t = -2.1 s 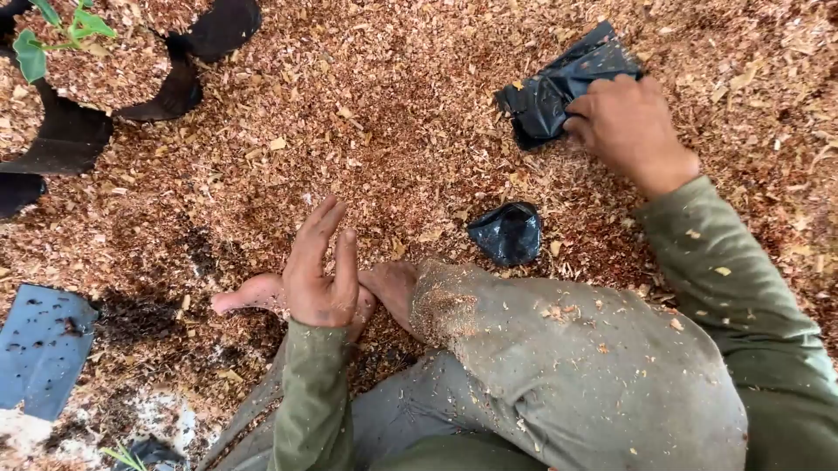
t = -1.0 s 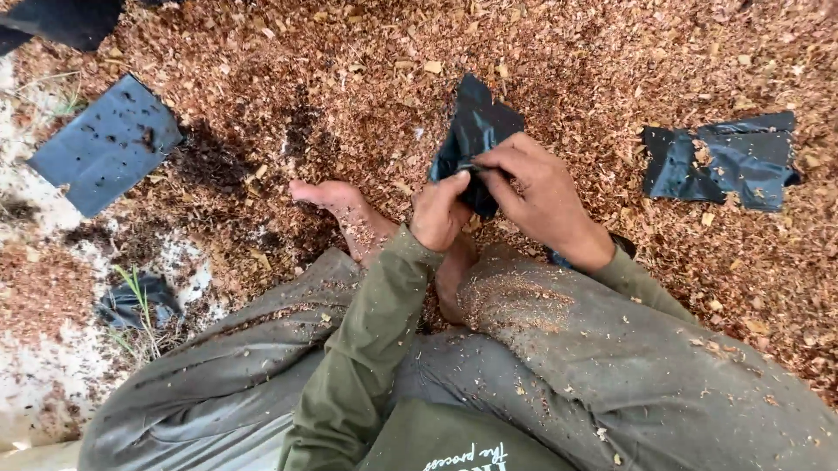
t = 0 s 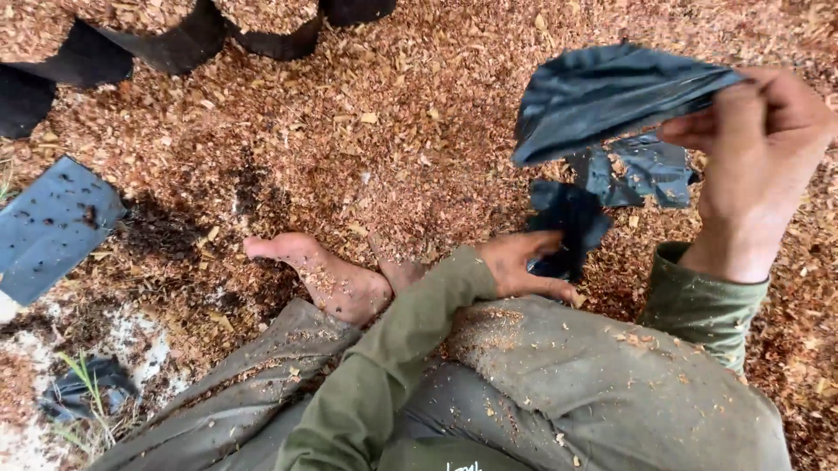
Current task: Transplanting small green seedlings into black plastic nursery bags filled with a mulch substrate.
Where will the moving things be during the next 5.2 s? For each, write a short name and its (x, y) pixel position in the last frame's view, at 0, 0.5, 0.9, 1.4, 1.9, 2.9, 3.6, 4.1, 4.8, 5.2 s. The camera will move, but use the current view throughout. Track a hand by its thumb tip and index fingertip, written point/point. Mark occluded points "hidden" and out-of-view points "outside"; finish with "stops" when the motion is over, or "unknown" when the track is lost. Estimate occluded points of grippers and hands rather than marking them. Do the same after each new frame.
large black nursery bag: (609, 94) (413, 157) (369, 154) (368, 148) (420, 169) (396, 165) (357, 177) (375, 200) (340, 202) (336, 202)
left hand: (562, 301)/(557, 235) (383, 145)/(380, 140) (384, 171)/(341, 135) (365, 209)/(397, 198) (393, 248)/(401, 246) (382, 184)/(367, 158) (313, 177)/(325, 184) (303, 182)/(320, 194) (282, 194)/(274, 178) (311, 189)/(289, 178)
right hand: (735, 80)/(711, 81) (460, 109)/(451, 102) (411, 146)/(412, 148) (378, 186)/(358, 179) (386, 182)/(374, 171) (371, 192)/(380, 176) (403, 214)/(372, 112) (405, 179)/(381, 116) (398, 166)/(364, 54) (412, 190)/(375, 139)

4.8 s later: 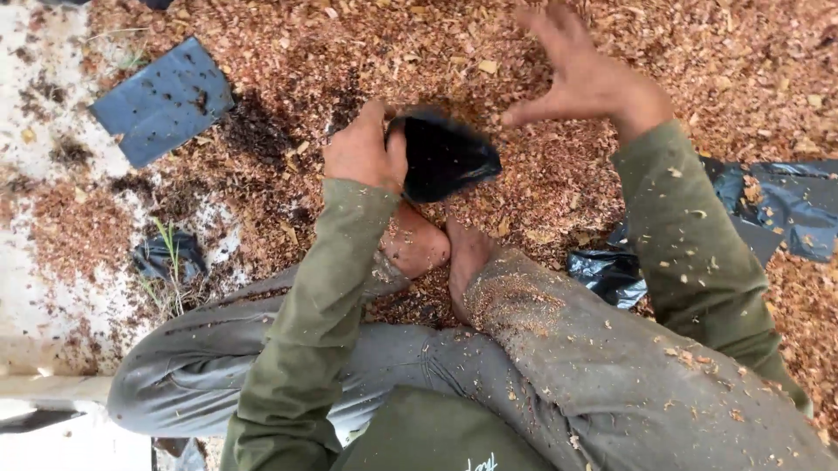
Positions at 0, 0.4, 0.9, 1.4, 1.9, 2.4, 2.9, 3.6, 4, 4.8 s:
large black nursery bag: (443, 154) (439, 153) (442, 162) (458, 122) (462, 124) (458, 126) (447, 120) (436, 140) (436, 140) (418, 135)
left hand: (392, 131)/(387, 114) (420, 133)/(400, 118) (429, 106)/(417, 117) (416, 147)/(409, 170) (429, 115)/(425, 121) (429, 100)/(429, 113) (409, 105)/(412, 108) (445, 198)/(434, 174) (429, 193)/(436, 163) (404, 166)/(372, 121)
right hand: (511, 132)/(512, 7) (508, 164)/(487, 102) (456, 141)/(459, 74) (542, 62)/(539, 13) (493, 187)/(519, 78) (556, 106)/(583, 25) (443, 146)/(426, 132) (511, 200)/(500, 127) (554, 129)/(551, 91) (426, 165)/(430, 97)

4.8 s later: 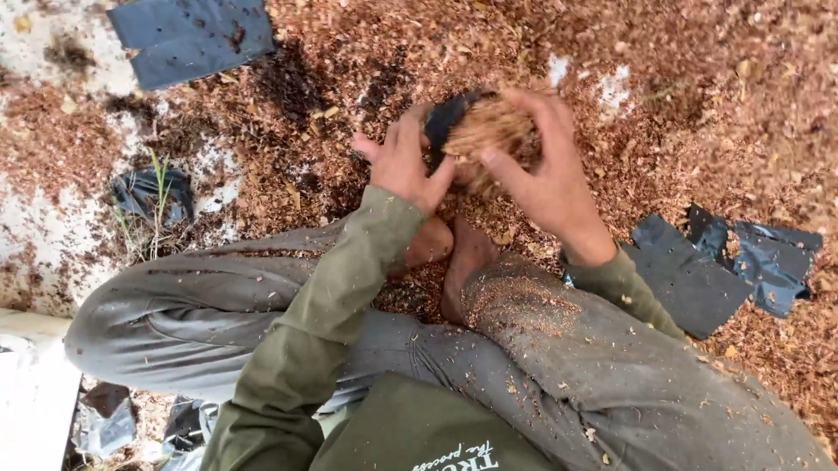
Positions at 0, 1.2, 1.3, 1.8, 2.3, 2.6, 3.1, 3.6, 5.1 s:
large black nursery bag: (465, 131) (474, 125) (478, 124) (468, 120) (464, 121) (456, 122) (486, 135) (496, 137) (471, 144)
left hand: (447, 156)/(427, 105) (457, 100)/(454, 103) (461, 105)/(456, 110) (417, 108)/(407, 94) (447, 97)/(453, 87) (455, 111)/(441, 73) (441, 118)/(442, 114) (481, 101)/(495, 93) (437, 122)/(439, 107)
right hand: (485, 157)/(504, 94) (446, 163)/(457, 175) (440, 162)/(451, 170) (532, 102)/(534, 88) (467, 142)/(461, 143) (465, 169)/(451, 154) (467, 155)/(457, 124) (491, 154)/(475, 128) (557, 135)/(554, 42)

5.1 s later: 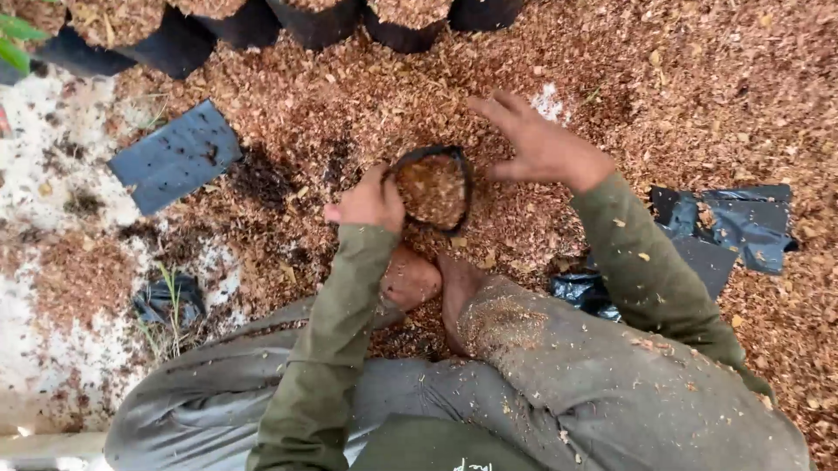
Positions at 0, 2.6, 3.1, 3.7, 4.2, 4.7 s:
large black nursery bag: (432, 190) hidden hidden (474, 198) stops
green seedling with root ball: hidden outside outside outside (226, 223) (425, 125)
small black seedling bag: hidden outside outside outside (310, 259) (386, 161)
left hand: (391, 183)/(391, 168) outside outside outside (297, 312)/(294, 302) (319, 158)/(363, 128)

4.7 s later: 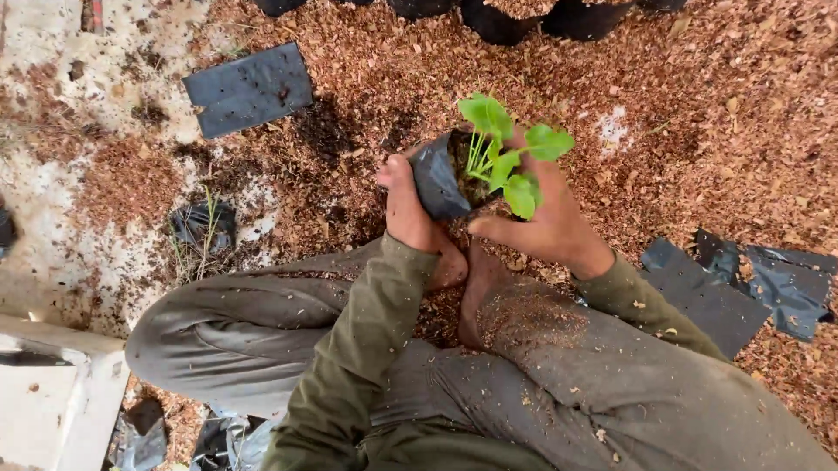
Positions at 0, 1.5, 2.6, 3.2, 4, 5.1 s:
large black nursery bag: (505, 225) (505, 225) (501, 201) (504, 163) (518, 205) (487, 178)
green seedling with root ball: (504, 157) (524, 160) (544, 190) (642, 168) (613, 166) (495, 195)
small black seedling bag: (448, 175) (406, 171) (273, 179) stops
left hand: (392, 159)/(432, 142) (348, 165)/(379, 164) (473, 179)/(470, 167) (510, 186)/(517, 157) (481, 184)/(490, 144) (467, 182)/(455, 172)
right hand: (451, 229)/(470, 133) (513, 179)/(511, 154) (537, 202)/(535, 184) (625, 188)/(625, 158) (592, 187)/(593, 152) (507, 173)/(503, 174)

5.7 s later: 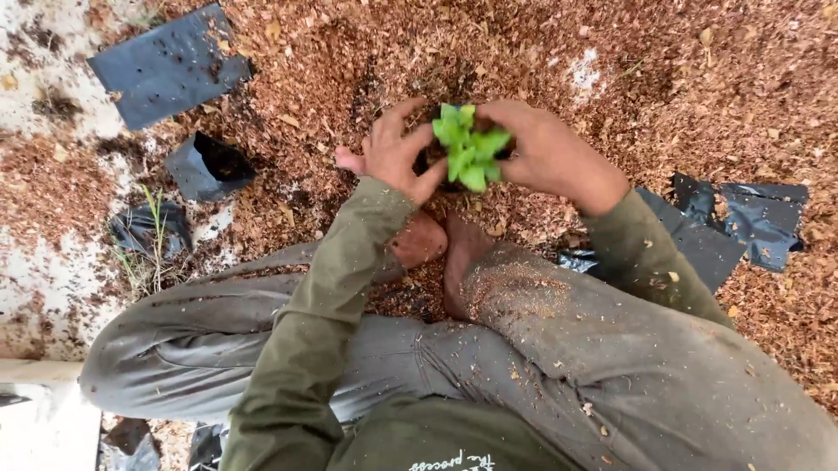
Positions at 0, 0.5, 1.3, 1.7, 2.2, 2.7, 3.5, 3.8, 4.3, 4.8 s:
large black nursery bag: (456, 157) (457, 147) (470, 156) (475, 146) (479, 152) (476, 138) (471, 159) (465, 141) (468, 144) (481, 141)
green seedling with root ball: (469, 147) (492, 148) (515, 136) (519, 139) (531, 132) (505, 129) (505, 129) (505, 129) (500, 129) (518, 127)
left hand: (447, 153)/(435, 141) (437, 156)/(426, 151) (432, 121)/(435, 95) (438, 146)/(438, 128) (477, 155)/(466, 131) (457, 118)/(428, 95) (462, 156)/(460, 136) (462, 155)/(473, 133) (421, 137)/(422, 133) (456, 105)/(455, 102)
right hand: (485, 157)/(473, 122) (492, 155)/(491, 143) (528, 118)/(520, 120) (512, 153)/(510, 128) (508, 148)/(511, 110) (611, 149)/(662, 69) (552, 115)/(558, 99) (524, 166)/(529, 118) (521, 127)/(525, 123) (529, 106)/(532, 120)

